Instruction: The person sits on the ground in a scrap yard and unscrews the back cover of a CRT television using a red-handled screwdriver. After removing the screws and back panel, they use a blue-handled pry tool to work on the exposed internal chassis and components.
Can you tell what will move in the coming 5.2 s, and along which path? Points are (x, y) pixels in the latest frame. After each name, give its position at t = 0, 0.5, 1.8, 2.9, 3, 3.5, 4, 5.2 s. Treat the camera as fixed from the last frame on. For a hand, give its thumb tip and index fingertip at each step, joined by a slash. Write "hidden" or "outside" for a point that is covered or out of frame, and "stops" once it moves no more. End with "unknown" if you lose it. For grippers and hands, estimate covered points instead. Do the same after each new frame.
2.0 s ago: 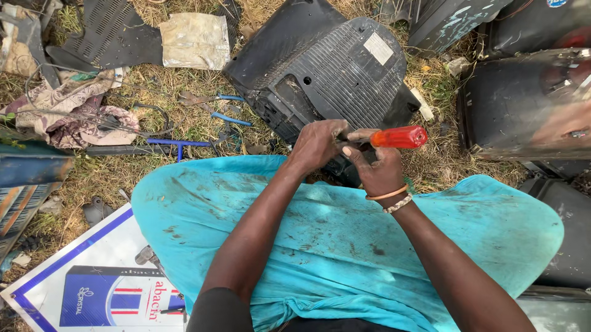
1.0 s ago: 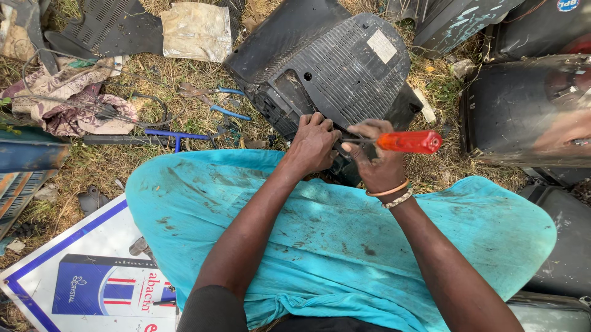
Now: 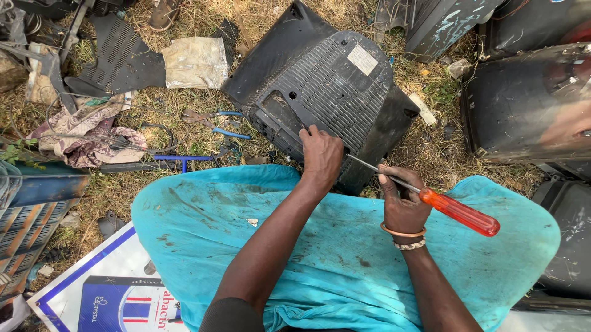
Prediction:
red-handled screwdriver: (427, 196) (409, 173) (359, 142) (341, 126) (347, 134) (350, 157) (328, 145) (342, 151)
left hand: (327, 150)/(325, 152) (295, 122)/(293, 124) (318, 148)/(328, 138) (322, 144)/(327, 136) (324, 146)/(329, 139) (334, 155)/(342, 146) (326, 151)/(333, 141) (323, 155)/(328, 147)
right hand: (380, 178)/(386, 170) (364, 165)/(369, 159) (317, 144)/(331, 137) (351, 122)/(370, 117) (364, 142)/(386, 130) (358, 175)/(371, 163) (349, 165)/(349, 142) (334, 167)/(356, 164)

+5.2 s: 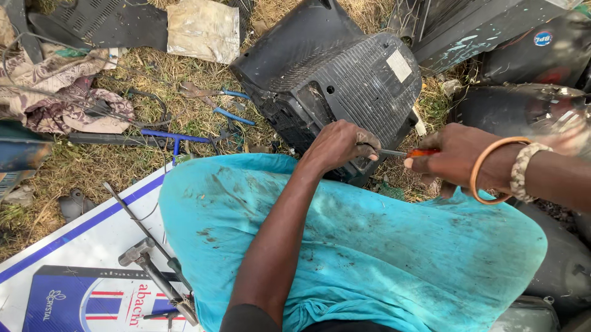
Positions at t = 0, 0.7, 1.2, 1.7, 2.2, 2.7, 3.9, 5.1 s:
red-handled screwdriver: (413, 154) (409, 151) (409, 158) (379, 149) (416, 151) (421, 150) (399, 142) (470, 182)
left hand: (374, 154)/(378, 147) (371, 155)/(374, 145) (368, 159)/(372, 148) (361, 156)/(362, 145) (360, 155)/(360, 144) (358, 154)/(362, 145) (342, 152)/(339, 142) (341, 142)/(336, 138)
right hand: (408, 168)/(421, 168) (408, 160)/(428, 167) (417, 173)/(429, 158) (407, 164)/(408, 143) (432, 163)/(426, 150) (407, 161)/(425, 138) (369, 148)/(373, 130) (438, 178)/(449, 174)

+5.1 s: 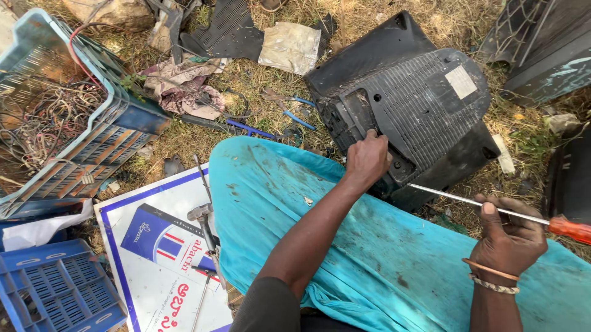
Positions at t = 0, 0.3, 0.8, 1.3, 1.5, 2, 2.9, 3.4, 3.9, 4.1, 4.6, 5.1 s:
red-handled screwdriver: (526, 218) (533, 219) (547, 222) (553, 225) (551, 224) (557, 231) hidden hidden (490, 188) (589, 216) (585, 162) (567, 148)
left hand: (386, 152)/(381, 148) (384, 154)/(380, 146) (384, 150)/(378, 146) (385, 152)/(378, 145) (384, 152)/(376, 145) (383, 150)/(375, 144) (415, 158)/(411, 169) outside (237, 106)/(233, 97) (367, 89)/(353, 79) (423, 113)/(407, 84) (417, 113)/(401, 83)
right hand: (484, 205)/(501, 203) (487, 203)/(503, 200) (492, 204)/(511, 201) (492, 203)/(510, 200) (494, 204)/(511, 200) (500, 206)/(517, 204) unknown

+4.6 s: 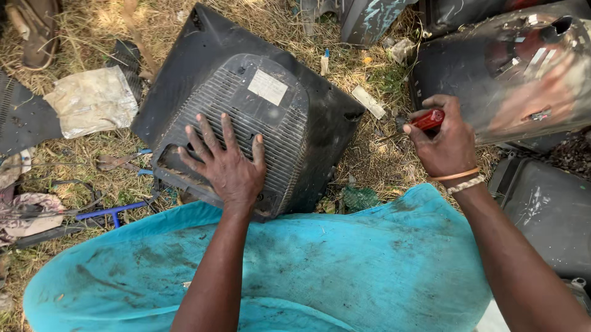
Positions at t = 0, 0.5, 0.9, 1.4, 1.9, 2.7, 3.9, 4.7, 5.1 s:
red-handled screwdriver: (414, 124) (399, 109) (394, 106) (393, 110) (402, 117) (397, 110) (368, 108) (382, 117) (387, 116)
left hand: (258, 138)/(225, 116) (253, 139)/(219, 117) (252, 139)/(219, 117) (251, 140)/(218, 117) (251, 140)/(217, 117) (251, 142)/(218, 120) (223, 139)/(187, 112) (217, 144)/(187, 118) (211, 147)/(183, 123)
right hand: (404, 128)/(426, 106) (394, 105)/(411, 95) (389, 105)/(404, 96) (393, 108)/(409, 101) (405, 117)/(427, 109) (400, 111)/(414, 105) (383, 120)/(384, 115) (385, 124)/(388, 124) (385, 125)/(390, 128)

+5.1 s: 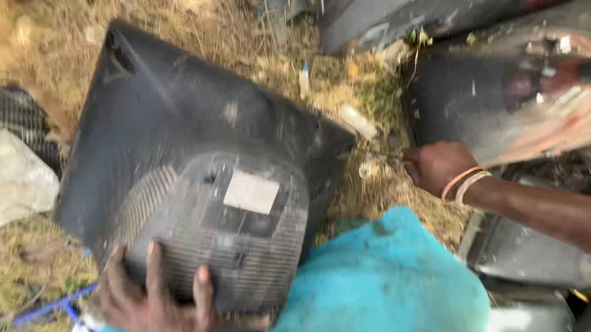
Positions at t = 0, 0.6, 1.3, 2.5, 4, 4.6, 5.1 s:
red-handled screwdriver: (404, 159) (394, 165) (380, 157) (388, 160) (393, 153) (377, 156) (382, 152)
left hand: (202, 269)/(154, 242) (207, 269)/(162, 239) (202, 253)/(157, 225) stops
right hand: (404, 171)/(408, 171) (401, 169)/(401, 163) (394, 171)/(394, 165) (387, 170)/(392, 161) (406, 162)/(397, 144) (392, 168)/(394, 162) (403, 167)/(398, 154)

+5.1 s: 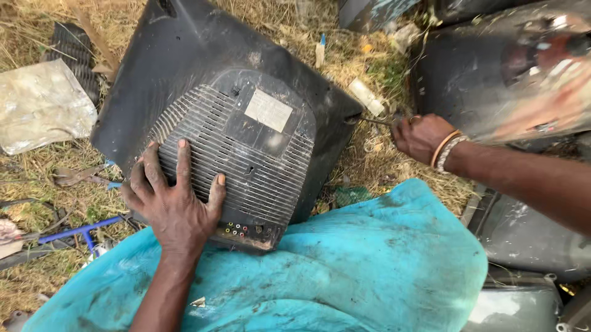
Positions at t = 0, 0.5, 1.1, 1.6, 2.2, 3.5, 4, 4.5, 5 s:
red-handled screwdriver: (390, 124) (390, 122) (388, 123) (392, 118) (395, 122) (404, 129) (402, 125) (402, 130) (405, 123)
right hand: (409, 138)/(405, 126) (406, 139)/(404, 124) (397, 132)/(405, 128) (400, 128)/(406, 124) (405, 127)/(406, 124) (404, 133)/(417, 139) (405, 126)/(422, 134) (410, 143)/(413, 138) (409, 127)/(419, 125)

